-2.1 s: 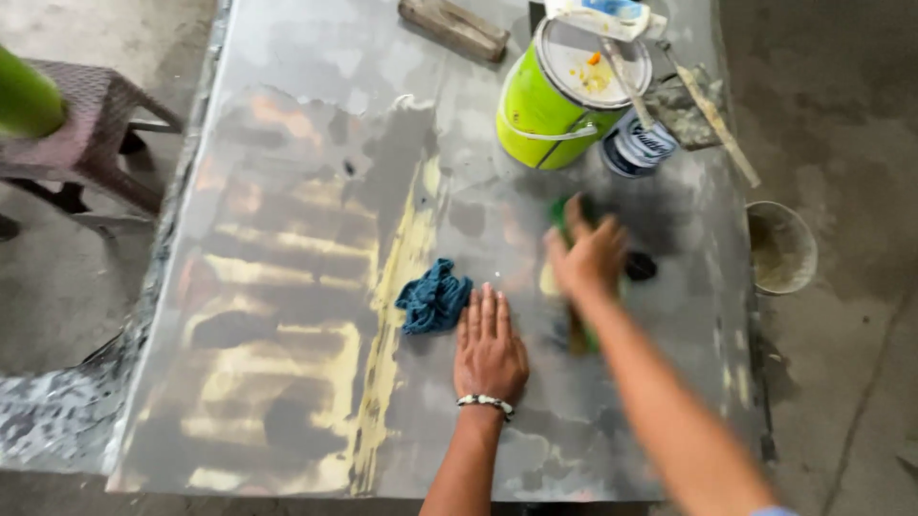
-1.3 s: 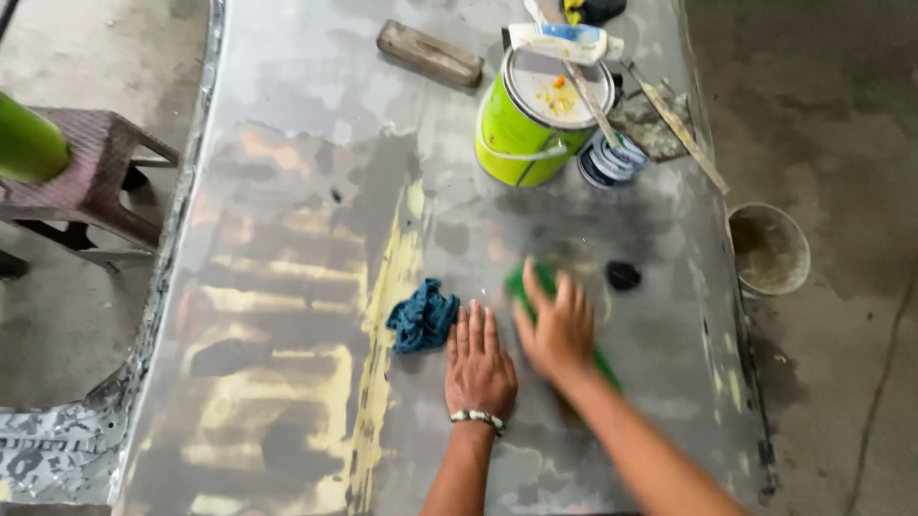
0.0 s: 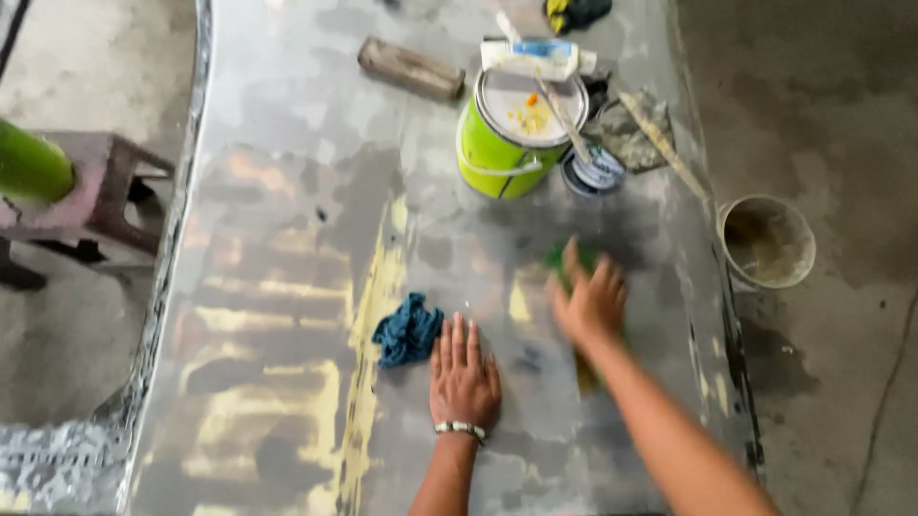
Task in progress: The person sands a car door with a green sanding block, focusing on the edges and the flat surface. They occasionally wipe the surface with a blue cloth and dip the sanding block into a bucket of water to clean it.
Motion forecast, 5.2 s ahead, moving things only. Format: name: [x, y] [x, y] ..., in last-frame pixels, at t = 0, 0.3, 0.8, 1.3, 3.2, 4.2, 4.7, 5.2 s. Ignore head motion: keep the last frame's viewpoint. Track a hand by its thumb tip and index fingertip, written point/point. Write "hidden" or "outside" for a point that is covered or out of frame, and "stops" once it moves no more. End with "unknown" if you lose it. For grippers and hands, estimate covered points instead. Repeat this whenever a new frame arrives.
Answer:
green sanding block: [585, 308] [560, 326] [562, 278] [551, 353] [528, 308] [558, 292] [620, 310] [569, 356]
blue cloth: [407, 331] [407, 331] [407, 331] [407, 331] [520, 264] [447, 320] stops
left hand: [489, 359]/[468, 321] [490, 360]/[471, 323] [490, 364]/[471, 327] [481, 370]/[468, 326] [541, 264]/[528, 252] [457, 345]/[445, 298] [459, 342]/[451, 303] [463, 337]/[454, 301]
right hand: [553, 283]/[571, 238] [516, 312]/[521, 268] [519, 255]/[533, 217] [505, 341]/[507, 297] [519, 277]/[548, 255] [510, 276]/[541, 245] [568, 293]/[612, 268] [527, 325]/[549, 283]

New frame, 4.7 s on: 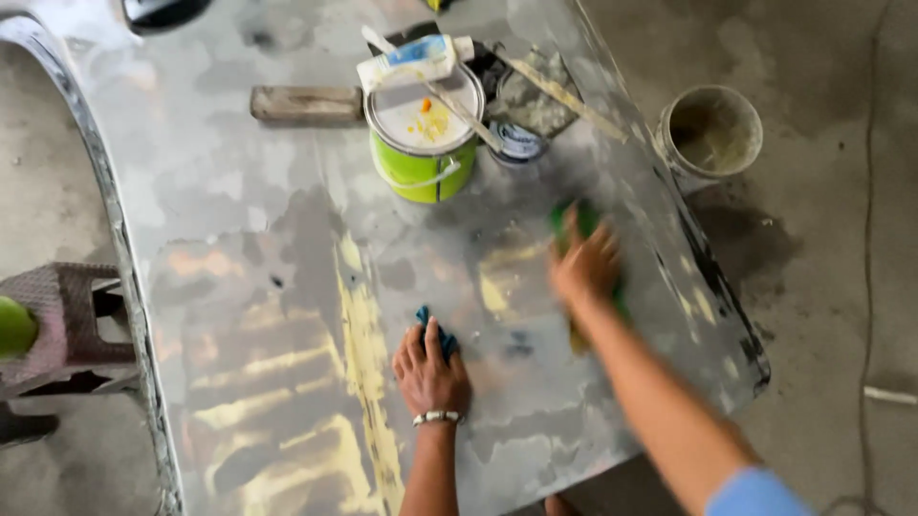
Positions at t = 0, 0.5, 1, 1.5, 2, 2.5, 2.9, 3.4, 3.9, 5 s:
green sanding block: [590, 265] [557, 327] [523, 271] [561, 255] [517, 308] [536, 368] [551, 354] [501, 299] [584, 340] [398, 443]
blue cloth: [436, 335] [440, 330] [436, 329] [441, 340] [436, 333] [440, 336] [452, 339] [501, 226] [461, 299] hidden
left hand: [450, 353]/[430, 321] [452, 348]/[432, 318] [453, 348]/[432, 319] [453, 349]/[431, 319] [453, 347]/[432, 317] [454, 348]/[429, 317] [463, 353]/[448, 331] [517, 237]/[492, 230] [476, 302]/[444, 276] [393, 442]/[383, 411]
right hand: [537, 266]/[569, 227] [509, 311]/[514, 266] [481, 285]/[476, 238] [507, 240]/[524, 203] [474, 296]/[470, 252] [499, 350]/[509, 299] [510, 334]/[534, 288] [454, 267]/[439, 252] [536, 276]/[532, 269] [424, 415]/[411, 392]

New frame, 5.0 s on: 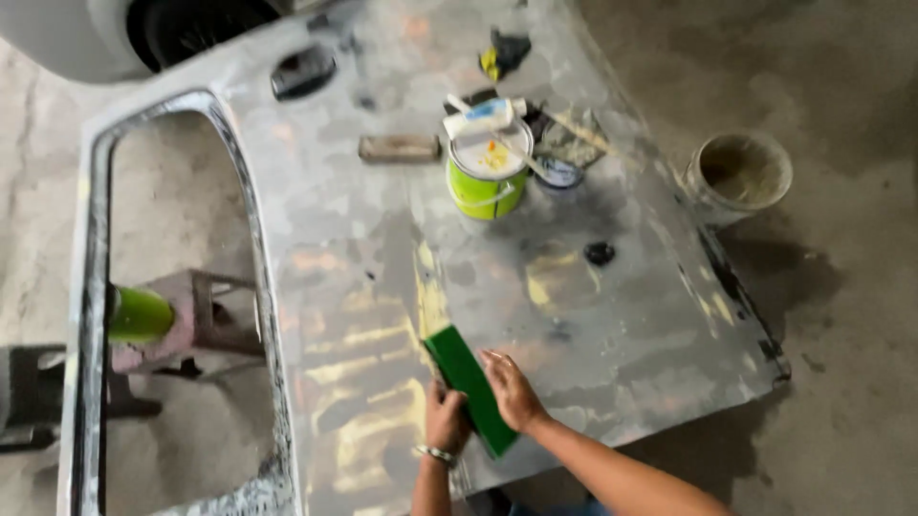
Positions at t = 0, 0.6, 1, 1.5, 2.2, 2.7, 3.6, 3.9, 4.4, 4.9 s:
green sanding block: [470, 390] [467, 360] [467, 358] [480, 357] [486, 357] [507, 349] [424, 399] [439, 406] [501, 372] [485, 391]
blue cloth: hidden [478, 344] [480, 336] [489, 337] [493, 337] hidden hidden hidden [434, 393] [411, 367]
left hand: [465, 391]/[455, 370] [450, 361]/[451, 351] [450, 359]/[460, 351] [460, 361]/[469, 356] [461, 355]/[465, 361] [498, 353]/[480, 331] [389, 386]/[412, 362] [387, 396]/[411, 355] [443, 403]/[424, 379] [432, 401]/[432, 367]
right hand: [494, 362]/[481, 349] [622, 257]/[643, 235] [486, 315]/[480, 285] [569, 287]/[568, 260] [688, 263]/[708, 247] [503, 348]/[499, 309] [411, 409]/[412, 361] [414, 402]/[430, 360] [483, 343]/[488, 335] [461, 372]/[479, 335]

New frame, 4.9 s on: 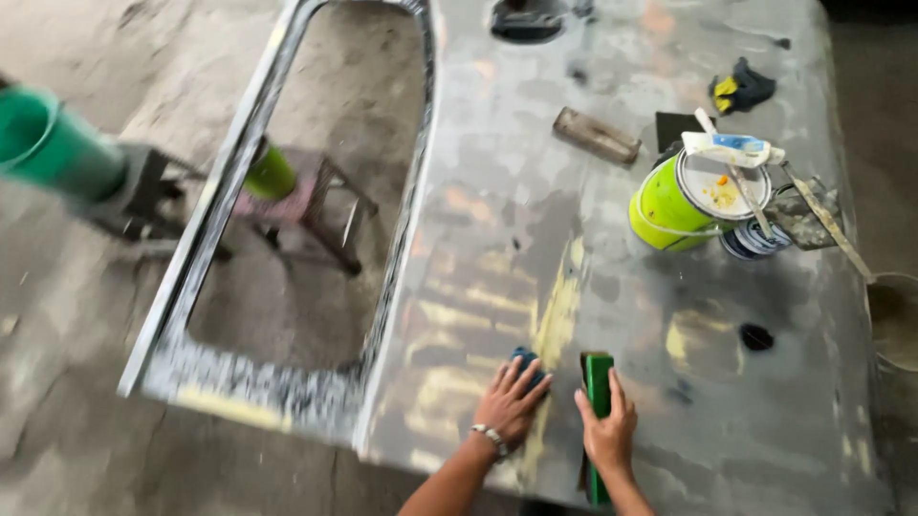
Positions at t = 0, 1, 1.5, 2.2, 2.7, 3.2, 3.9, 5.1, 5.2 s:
green sanding block: [597, 426] [560, 338] [562, 337] [564, 324] [572, 392] [593, 463] [541, 444] [547, 366] [548, 373]
blue cloth: [526, 364] [384, 188] [477, 234] [371, 323] [438, 414] [430, 440] [468, 441] [458, 401] [435, 438]
left hand: [534, 406]/[548, 375] [404, 211]/[404, 198] [504, 268]/[504, 243] [411, 358]/[408, 325] [485, 436]/[478, 401] [474, 442]/[469, 406] [501, 450]/[504, 415] [489, 412]/[478, 378] [470, 442]/[457, 407]
right hand: [578, 394]/[612, 368] [568, 307]/[585, 297] [569, 306]/[586, 297] [567, 296]/[585, 288] [587, 359]/[577, 356] [610, 427]/[597, 417] [536, 408]/[552, 385] [558, 333]/[549, 326] [558, 341]/[550, 332]

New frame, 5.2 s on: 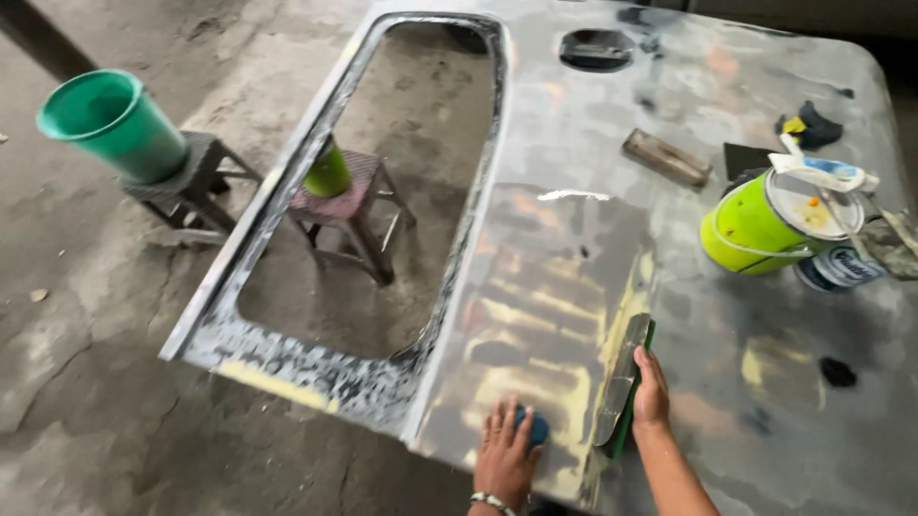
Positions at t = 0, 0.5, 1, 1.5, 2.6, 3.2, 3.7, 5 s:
green sanding block: [625, 384] [638, 413] [669, 374] [671, 377] [613, 355] [585, 340] [580, 371] [545, 366]
blue cloth: [528, 426] [580, 441] [601, 272] [629, 373] [715, 360] stops
left hand: [541, 444]/[529, 406] [589, 463]/[583, 425] [620, 287]/[613, 255] [630, 388]/[621, 343] [528, 378]/[515, 341] [518, 376]/[508, 346] [512, 380]/[491, 350] [484, 384]/[462, 355]
right hand: [642, 351]/[629, 342] [659, 379]/[632, 381] [695, 341]/[662, 339] [691, 338]/[664, 337] [574, 341]/[592, 305] [550, 333]/[563, 296] [549, 348]/[562, 309] [505, 351]/[507, 313]

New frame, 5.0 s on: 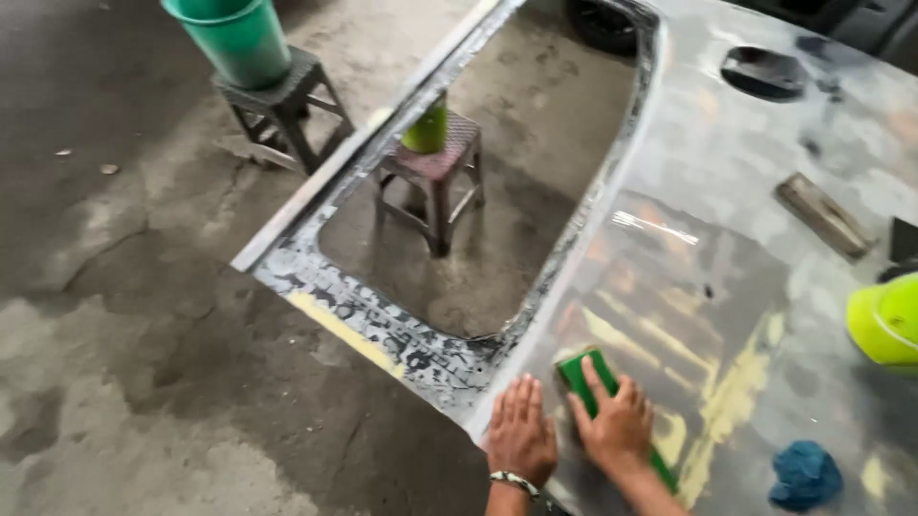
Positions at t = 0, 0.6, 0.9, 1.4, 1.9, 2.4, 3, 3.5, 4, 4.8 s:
green sanding block: [617, 420] [613, 357] [607, 380] [582, 369] [561, 482] [555, 467] outside outside outside outside
left hand: [546, 420]/[529, 380] [548, 409]/[522, 373] [552, 411]/[515, 373] [527, 402]/[504, 372] [497, 467]/[472, 434] [499, 459]/[482, 439] outside/[522, 512] outside outside/[563, 512] [613, 510]/[566, 509]
right hand: [574, 389]/[587, 349] [564, 351]/[581, 314] [559, 371]/[569, 336] [540, 377]/[551, 338] [512, 447]/[519, 404] [503, 459]/[500, 416] [605, 486]/[592, 442] [621, 456]/[616, 413] [617, 442]/[614, 400] [616, 442]/[614, 400]

